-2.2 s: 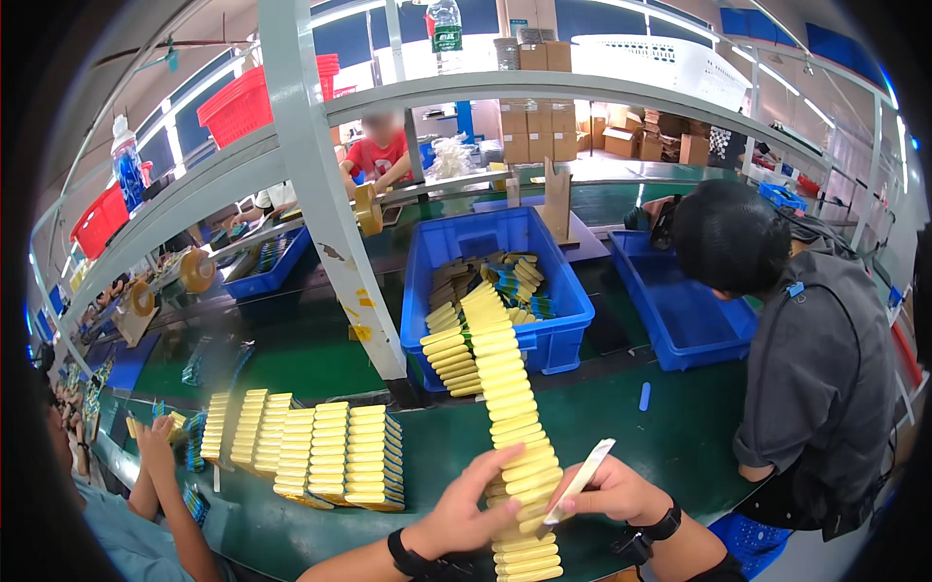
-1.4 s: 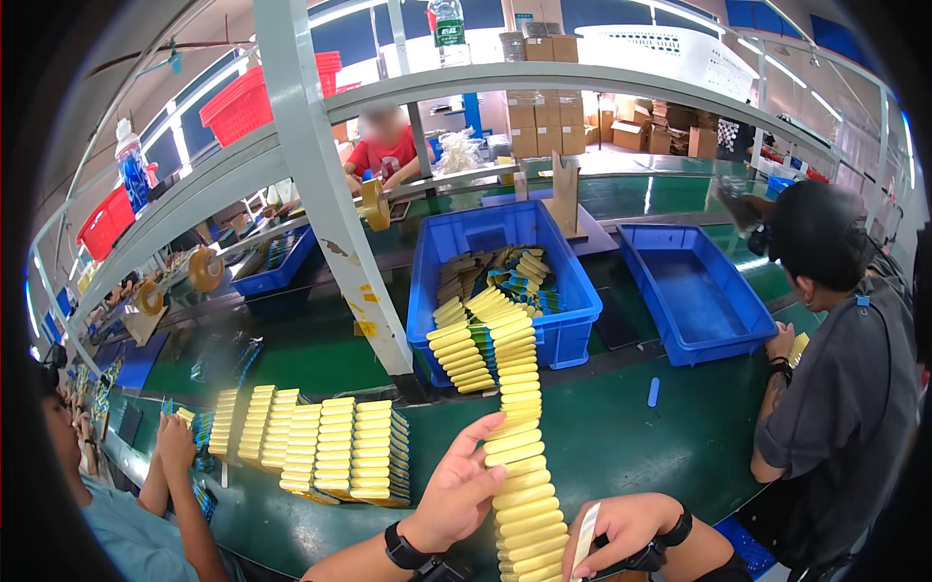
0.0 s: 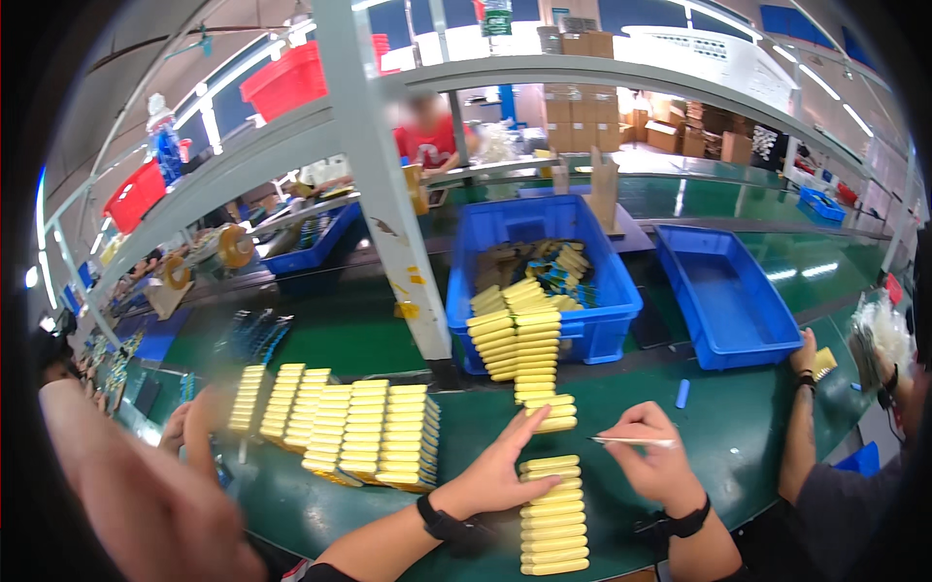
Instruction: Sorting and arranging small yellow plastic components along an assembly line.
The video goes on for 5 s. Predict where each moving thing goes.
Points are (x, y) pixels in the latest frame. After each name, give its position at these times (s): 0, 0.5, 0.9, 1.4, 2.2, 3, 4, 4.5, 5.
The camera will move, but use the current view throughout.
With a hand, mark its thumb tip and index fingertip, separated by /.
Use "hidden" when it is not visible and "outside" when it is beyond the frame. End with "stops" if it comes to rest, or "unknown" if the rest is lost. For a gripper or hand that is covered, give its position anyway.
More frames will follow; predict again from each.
long strip of yellow packets: (537, 356) (556, 387) (556, 390) (552, 401) (542, 403) (549, 425) (547, 415) stops
white-handled cutting blade: (635, 441) (622, 465) (614, 467) (607, 483) (606, 485) (614, 490) (613, 493) (616, 527) (612, 541)
left hand: (556, 479)/(549, 407) (566, 513)/(575, 435) (563, 497)/(565, 424) (554, 485)/(555, 418) (546, 464)/(546, 421) (188, 474)/(215, 367) (507, 464)/(503, 436) (541, 474)/(543, 416) (551, 484)/(552, 416)
right hand: (610, 449)/(605, 440) (601, 482)/(587, 480) (598, 483)/(582, 482) (595, 498)/(580, 499) (593, 502)/(579, 503) (598, 513)/(588, 512) (600, 517)/(586, 518) (606, 555)/(587, 561) (610, 568)/(601, 575)

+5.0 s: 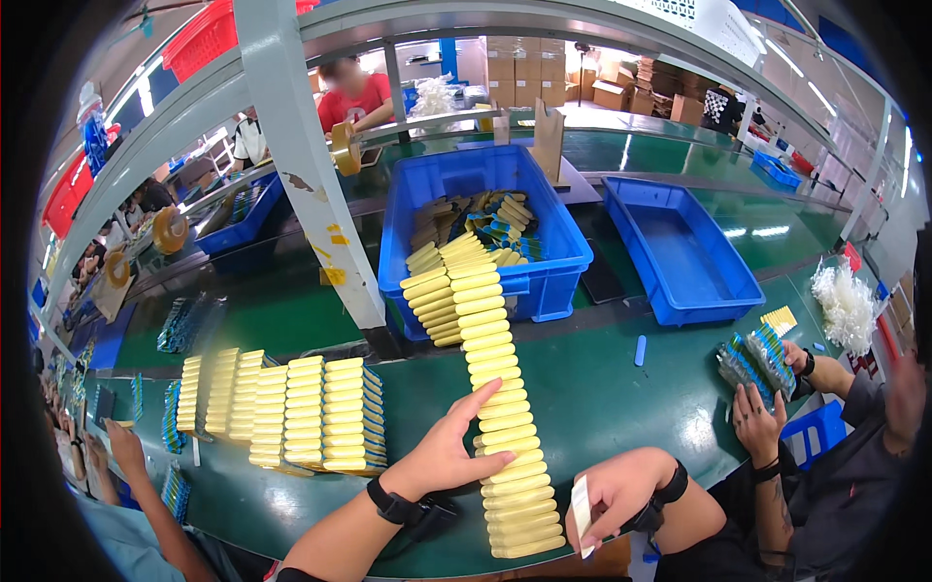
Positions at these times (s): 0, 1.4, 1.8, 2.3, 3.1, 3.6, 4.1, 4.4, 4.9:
long strip of yellow packets: (497, 386) (518, 380) (511, 389) (512, 398) (500, 360) (509, 317) (509, 389) (495, 393) (495, 387)
white-handled cutting blade: (582, 515) (582, 509) (582, 511) (581, 520) (552, 457) (597, 414) (578, 524) (563, 508) (582, 480)
left hand: (509, 459)/(501, 383) (508, 469)/(506, 390) (510, 457)/(506, 390) (511, 456)/(519, 398) (508, 454)/(498, 368) (514, 467)/(503, 378) (523, 479)/(530, 395) (511, 458)/(511, 391) (514, 459)/(507, 394)
right hand: (585, 545)/(577, 551) (574, 534)/(556, 540) (577, 546)/(559, 552) (580, 555)/(562, 561) (528, 458)/(509, 447) (569, 428)/(558, 420) (577, 555)/(562, 562) (562, 539)/(551, 548) (573, 517)/(573, 525)

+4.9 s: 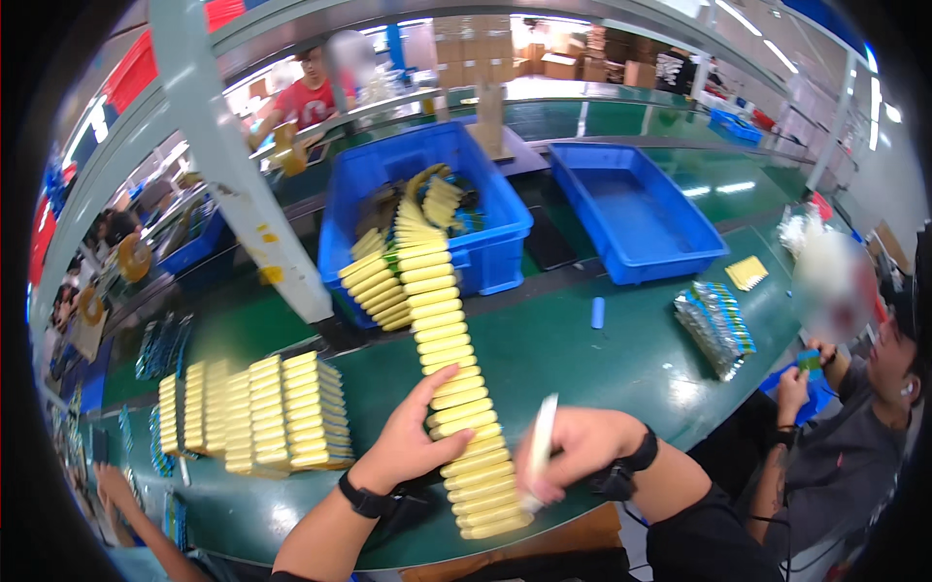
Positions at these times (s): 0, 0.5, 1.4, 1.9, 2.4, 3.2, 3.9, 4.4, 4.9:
long strip of yellow packets: (449, 364) (413, 330) (399, 329) (412, 334) (419, 329) (418, 292) (431, 279) stops
white-handled cutting blade: (540, 451) (472, 424) (484, 388) (519, 367) (493, 395) (511, 370) (540, 356) hidden hidden
left hand: (473, 435)/(459, 369) (458, 434)/(434, 364) (439, 416)/(421, 359) (440, 427)/(431, 361) (446, 423)/(442, 362) (438, 419)/(428, 361) unknown
right hand: (535, 490)/(538, 499) (470, 425)/(464, 417) (470, 392)/(463, 405) (505, 371)/(501, 384) (483, 409)/(478, 416) (498, 377)/(498, 393) (530, 362)/(532, 376) (523, 357)/(519, 370) (526, 355)/(523, 368)

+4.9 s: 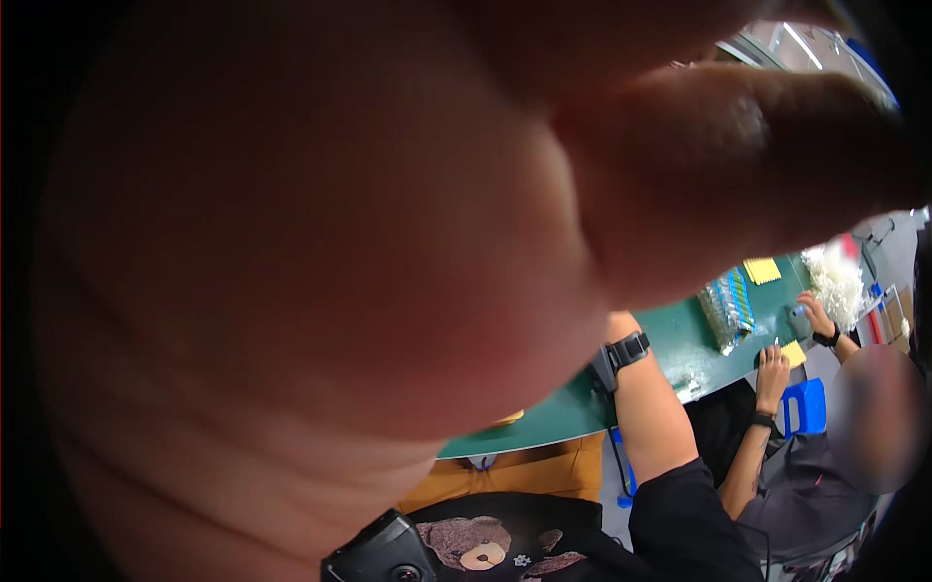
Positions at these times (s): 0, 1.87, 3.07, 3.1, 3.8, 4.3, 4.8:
long strip of yellow packets: (476, 198) (476, 198) (501, 227) (499, 234) (476, 256) (474, 259) (472, 233)
white-handled cutting blade: hidden (550, 266) (562, 305) (561, 314) (535, 370) (561, 292) (518, 324)
right hand: (549, 279)/(544, 292) (545, 261)/(530, 263) (549, 320)/(535, 331) (550, 332)/(537, 343) (530, 395)/(521, 410) (534, 316)/(520, 317) (508, 329)/(489, 300)

